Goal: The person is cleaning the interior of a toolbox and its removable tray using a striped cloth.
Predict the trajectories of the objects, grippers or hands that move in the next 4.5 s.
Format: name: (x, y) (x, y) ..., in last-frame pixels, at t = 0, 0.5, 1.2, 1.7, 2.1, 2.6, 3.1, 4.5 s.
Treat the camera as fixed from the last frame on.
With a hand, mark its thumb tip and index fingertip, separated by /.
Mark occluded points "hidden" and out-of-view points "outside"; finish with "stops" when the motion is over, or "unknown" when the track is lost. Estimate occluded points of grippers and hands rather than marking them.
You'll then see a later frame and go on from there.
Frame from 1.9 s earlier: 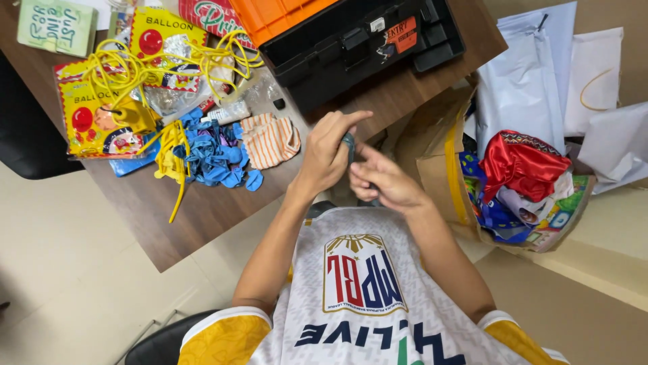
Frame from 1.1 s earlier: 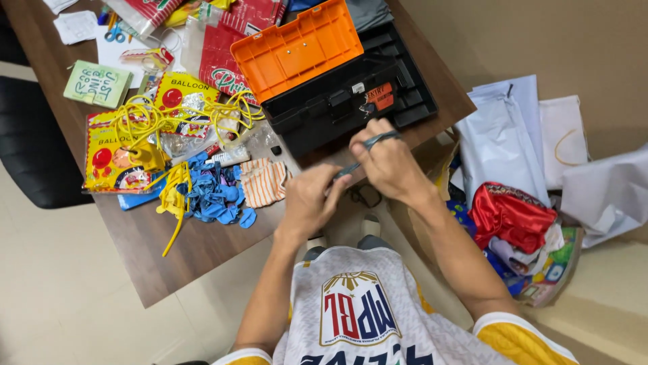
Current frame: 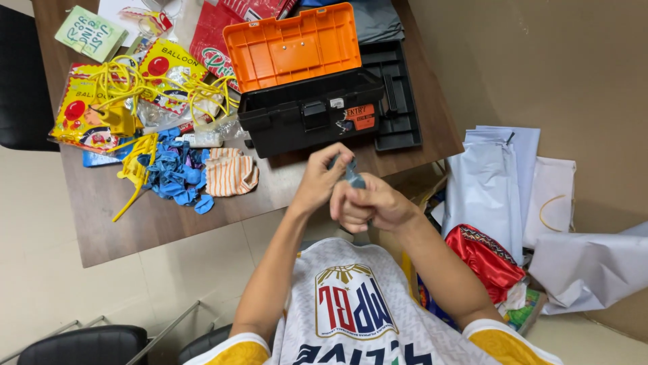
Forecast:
long grey strap: (353, 177) (345, 116) (265, 149) (268, 107) (256, 141) (291, 81) (307, 23) (278, 46)
left hand: (352, 157)/(349, 164) (312, 197)/(319, 218) (270, 195)/(277, 210) (211, 178)/(220, 181) (220, 110)/(212, 119) (279, 107)/(286, 102) (300, 104)/(310, 111) (272, 93)/(271, 83)
right hand: (349, 193)/(345, 218) (326, 130)/(308, 101) (254, 139)/(217, 141) (222, 127)/(228, 82) (249, 162)/(275, 152) (288, 64)/(286, 82) outside (270, 28)/(271, 63)

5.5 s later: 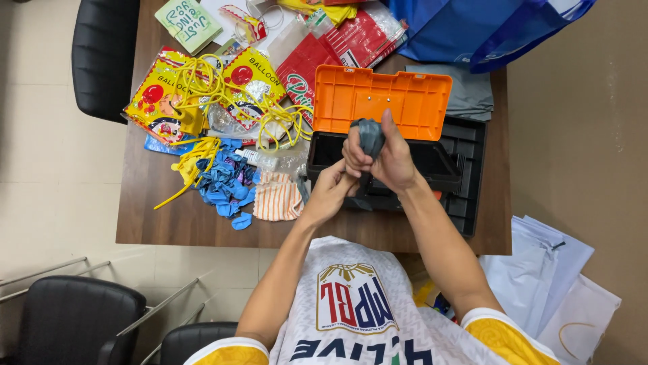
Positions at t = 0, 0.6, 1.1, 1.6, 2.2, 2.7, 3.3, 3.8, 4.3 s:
long grey strap: (370, 140) (414, 90) (390, 111) (391, 130) (423, 159) (471, 163) (425, 156) (320, 180) (325, 180)
left hand: (354, 169)/(360, 174) (348, 191)/(355, 201) (320, 209)/(310, 199) (393, 160)/(397, 144) (373, 160)/(393, 139) (405, 203)/(420, 174) (371, 221)/(373, 223) (297, 201)/(289, 171) (268, 193)/(291, 166)
right hand: (394, 109)/(370, 157) (446, 60)/(404, 112) (405, 78)/(404, 140) (404, 128)/(407, 174) (404, 173)/(409, 169) (515, 140)/(475, 146) (396, 160)/(390, 142) (309, 181)/(307, 187) (357, 161)/(345, 144)

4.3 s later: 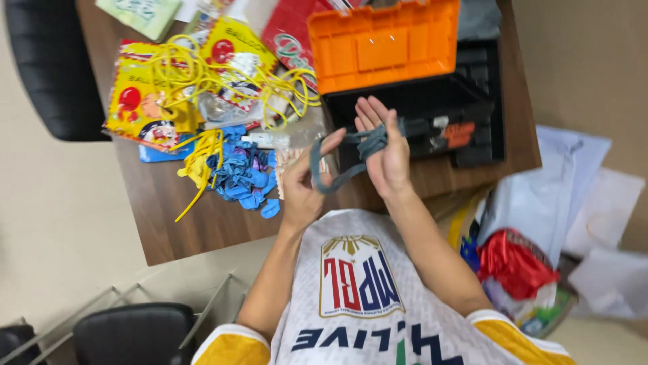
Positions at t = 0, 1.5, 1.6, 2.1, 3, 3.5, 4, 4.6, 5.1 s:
long grey strap: (371, 143) (494, 109) (499, 96) (475, 63) (471, 58) (429, 36) (384, 41) (446, 108) (491, 86)
left hand: (327, 173)/(335, 137) (478, 118)/(503, 82) (486, 97)/(510, 63) (467, 69)/(475, 42) (450, 65)/(455, 44) (417, 32)/(420, 15) (365, 45)/(357, 19) (444, 104)/(440, 55) (483, 83)/(490, 63)
right hand: (393, 112)/(371, 98) (494, 101)/(480, 80) (492, 94)/(473, 79) (464, 85)/(440, 70) (453, 100)/(455, 57) (482, 106)/(455, 71) (547, 119)/(528, 118) outside (546, 77)/(522, 15)

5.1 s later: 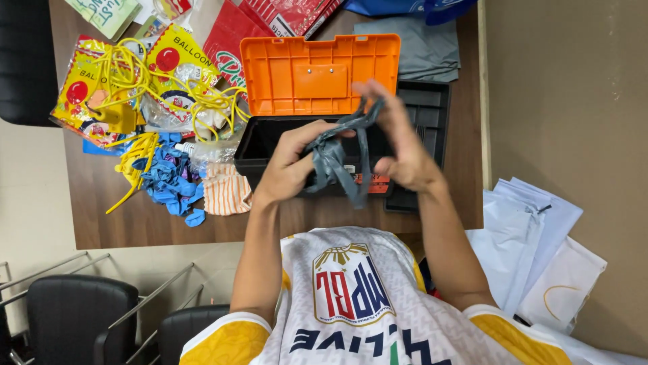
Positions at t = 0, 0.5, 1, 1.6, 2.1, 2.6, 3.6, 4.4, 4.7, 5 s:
long grey strap: (330, 157) (293, 122) (303, 121) (340, 141) (332, 157) (338, 144) (324, 145) (350, 134) (336, 133) (332, 138)
left hand: (327, 151)/(343, 131) (286, 111)/(289, 92) (286, 105)/(296, 89) (324, 133)/(331, 98) (321, 159)/(343, 119) (324, 140)/(337, 122) (317, 119)/(329, 118) (340, 143)/(320, 116) (345, 152)/(339, 140) (342, 150)/(340, 142)
right hand: (370, 162)/(370, 89) (354, 158)/(306, 151) (397, 122)/(328, 121) (352, 174)/(350, 103) (359, 148)/(342, 126) (371, 151)/(361, 133) (318, 185)/(347, 137) (345, 157)/(347, 149) (339, 157)/(351, 151) (335, 168)/(338, 154)

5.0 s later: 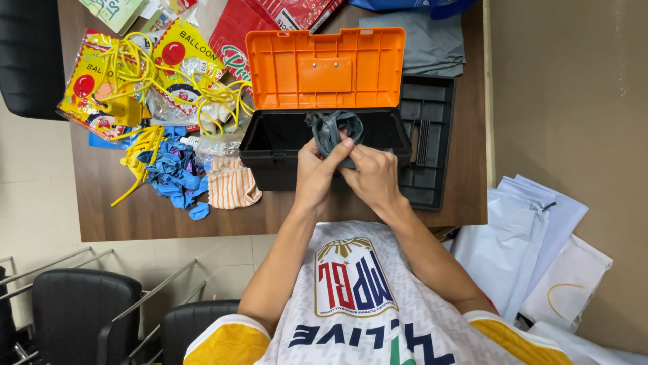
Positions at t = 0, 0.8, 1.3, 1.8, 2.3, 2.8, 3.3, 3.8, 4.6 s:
long grey strap: (337, 131) (323, 139) (349, 156) (333, 128) (331, 127) (337, 131) (346, 136) (331, 131) (334, 137)
left hand: (347, 143)/(345, 135) (306, 140)/(313, 139) (346, 176)/(345, 170) (345, 132)/(350, 136) (321, 120)/(332, 132) (330, 129)/(347, 133) (357, 150)/(358, 136) (331, 151)/(329, 137) (339, 163)/(338, 142)
right hand: (340, 161)/(343, 147) (364, 157)/(362, 159) (382, 160)/(377, 135) (339, 189)/(347, 152) (344, 177)/(347, 168) (381, 165)/(373, 167) (385, 141)/(384, 136) (357, 146)/(364, 135) (363, 155)/(352, 147)

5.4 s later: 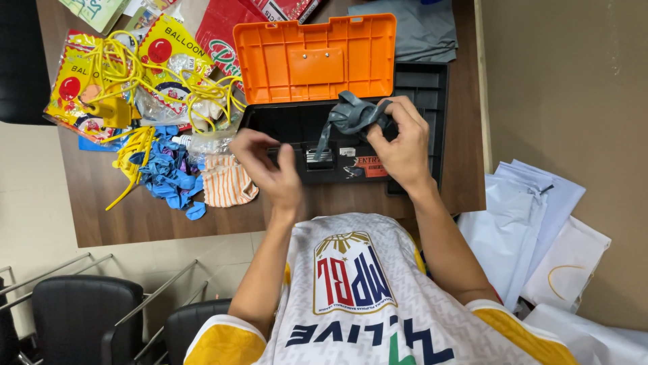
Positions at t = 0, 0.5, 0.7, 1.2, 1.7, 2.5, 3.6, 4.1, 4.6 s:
long grey strap: (354, 115) (332, 111) (335, 117) (329, 117) (332, 122) (339, 125) (339, 129) (337, 136) (326, 134)
left hand: (296, 149)/(276, 131) (347, 146)/(333, 122) (346, 140)/(332, 121) (324, 131)/(325, 122) (327, 126)/(324, 120) (335, 142)/(328, 124) (334, 139)/(329, 132) (330, 135)/(325, 128) (315, 133)/(313, 123)
right hand: (375, 123)/(379, 114) (350, 133)/(352, 122) (350, 138)/(341, 130) (338, 142)/(334, 129) (341, 156)/(338, 146) (360, 143)/(347, 140) (342, 170)/(340, 144) (351, 171)/(352, 161) (352, 172)/(343, 167)

